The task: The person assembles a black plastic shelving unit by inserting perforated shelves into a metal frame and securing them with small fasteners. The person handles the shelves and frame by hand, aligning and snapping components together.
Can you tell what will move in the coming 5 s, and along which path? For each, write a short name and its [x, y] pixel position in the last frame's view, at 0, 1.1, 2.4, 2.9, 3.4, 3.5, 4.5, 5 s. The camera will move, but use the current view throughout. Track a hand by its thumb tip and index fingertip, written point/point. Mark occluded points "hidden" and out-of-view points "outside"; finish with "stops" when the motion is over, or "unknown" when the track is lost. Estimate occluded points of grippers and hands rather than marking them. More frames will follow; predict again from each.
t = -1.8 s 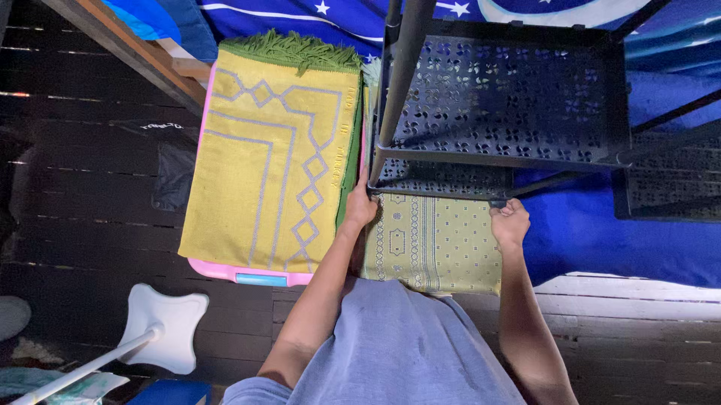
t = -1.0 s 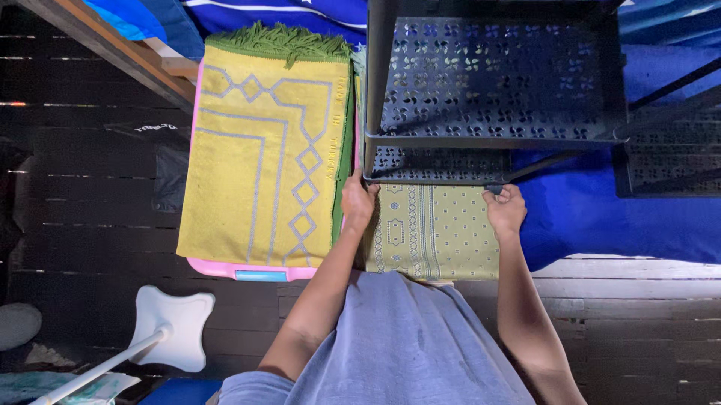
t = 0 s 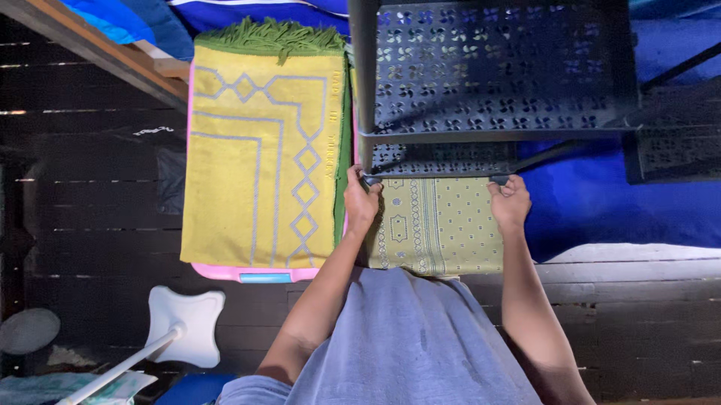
black three-tier plastic shelving cart: [493, 77] [488, 75] [492, 78] [490, 84] [493, 88] [490, 85] [489, 85] [485, 89]
left hand: [377, 185]/[360, 168] [376, 187]/[359, 177] [367, 172]/[359, 154] [364, 176]/[357, 161] [356, 178]/[355, 165] [359, 176]/[356, 162] [373, 183]/[355, 167] [372, 184]/[356, 171]
right hand: [490, 185]/[504, 176] [484, 182]/[499, 175] [501, 173]/[513, 155] [503, 179]/[511, 164] [501, 182]/[508, 169] [501, 179]/[509, 165] [485, 194]/[493, 183] [478, 191]/[495, 186]

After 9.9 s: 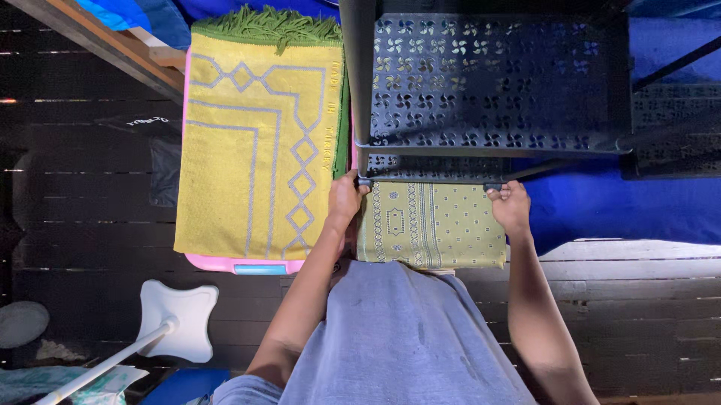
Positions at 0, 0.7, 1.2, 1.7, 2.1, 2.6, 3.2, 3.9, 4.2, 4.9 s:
black three-tier plastic shelving cart: [493, 88] [486, 85] [461, 81] [458, 76] [457, 73] [461, 83] [482, 83] [471, 84] stops
left hand: [366, 187]/[357, 173] [366, 188]/[356, 171] [366, 190]/[356, 173] [369, 190]/[356, 171] [369, 190]/[359, 173] [380, 185]/[354, 162] [352, 125]/[365, 124] [349, 129]/[362, 126] [350, 129]/[363, 124] [348, 131]/[363, 130]
right hand: [490, 191]/[498, 189] [486, 191]/[498, 187] [484, 192]/[493, 184] [487, 193]/[499, 181] [486, 193]/[499, 180] [516, 189]/[535, 168] [653, 133]/[604, 118] [641, 83]/[632, 73] [610, 67]/[604, 63] [603, 69]/[609, 64]

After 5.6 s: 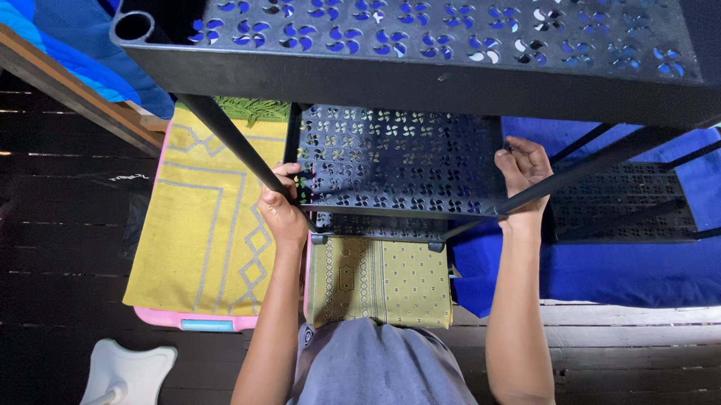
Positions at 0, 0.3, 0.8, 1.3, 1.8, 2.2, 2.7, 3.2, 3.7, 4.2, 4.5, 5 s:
small black plastic clip: hidden hidden hidden [430, 252] [330, 266] [293, 237] [294, 214] [293, 220] [292, 219] [293, 220] [297, 221] [315, 223]
left hand: [267, 196]/[293, 193] [264, 194]/[292, 192] [266, 194]/[293, 184] [320, 242]/[316, 233] [330, 270]/[334, 262] [298, 243]/[297, 241] [297, 227]/[281, 215] [303, 228]/[280, 215] [298, 225]/[282, 217] [299, 228]/[283, 216] [302, 230]/[284, 218] [304, 223]/[317, 220]
right hand: [498, 153]/[510, 139] [497, 155]/[511, 139] [550, 166]/[557, 163] [444, 254]/[445, 247] [343, 270]/[344, 258] [326, 252]/[321, 236] [312, 229]/[310, 225] [313, 231]/[314, 229] stops

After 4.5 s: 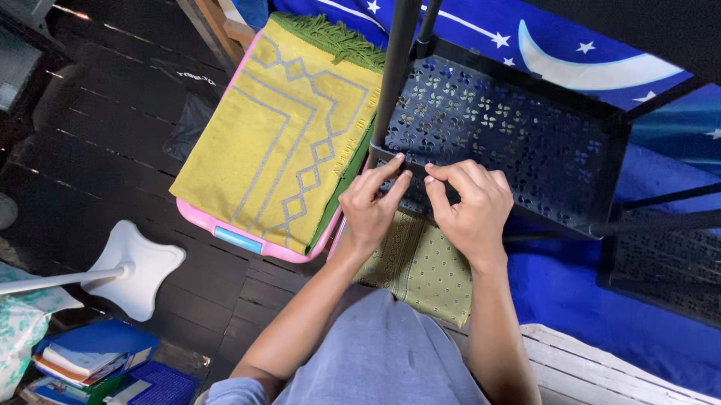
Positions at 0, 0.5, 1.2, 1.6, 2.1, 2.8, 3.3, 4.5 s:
left hand: [407, 176]/[397, 157] [398, 173]/[407, 175] [402, 173]/[408, 184] [395, 170]/[408, 181] [393, 173]/[405, 174] [397, 174]/[401, 178] [395, 175]/[400, 176] [392, 174]/[395, 175]
right hand: [431, 178]/[432, 178] [430, 179]/[432, 176] [414, 165]/[413, 157] [406, 162]/[409, 161] [414, 162]/[414, 155] [410, 164]/[411, 156] [410, 165]/[413, 157] [401, 165]/[405, 156]

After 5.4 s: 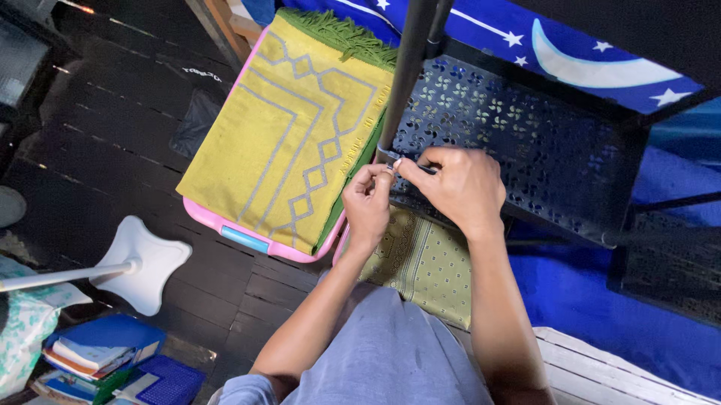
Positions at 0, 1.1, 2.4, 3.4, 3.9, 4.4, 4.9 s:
black three-tier plastic shelving cart: [511, 139] [511, 139] [495, 140] [506, 143] [503, 139] [520, 149] [518, 175]
left hand: [386, 171]/[392, 173] [391, 170]/[373, 145] [393, 145]/[392, 139] [397, 150]/[386, 124] [375, 160]/[383, 149] [378, 167]/[387, 163] [373, 175]/[381, 161]
right hand: [401, 165]/[421, 169] [575, 254]/[610, 251] [569, 219]/[601, 199] [571, 221]/[611, 203] [555, 233]/[567, 217] [572, 258]/[574, 253] [579, 289]/[573, 285]

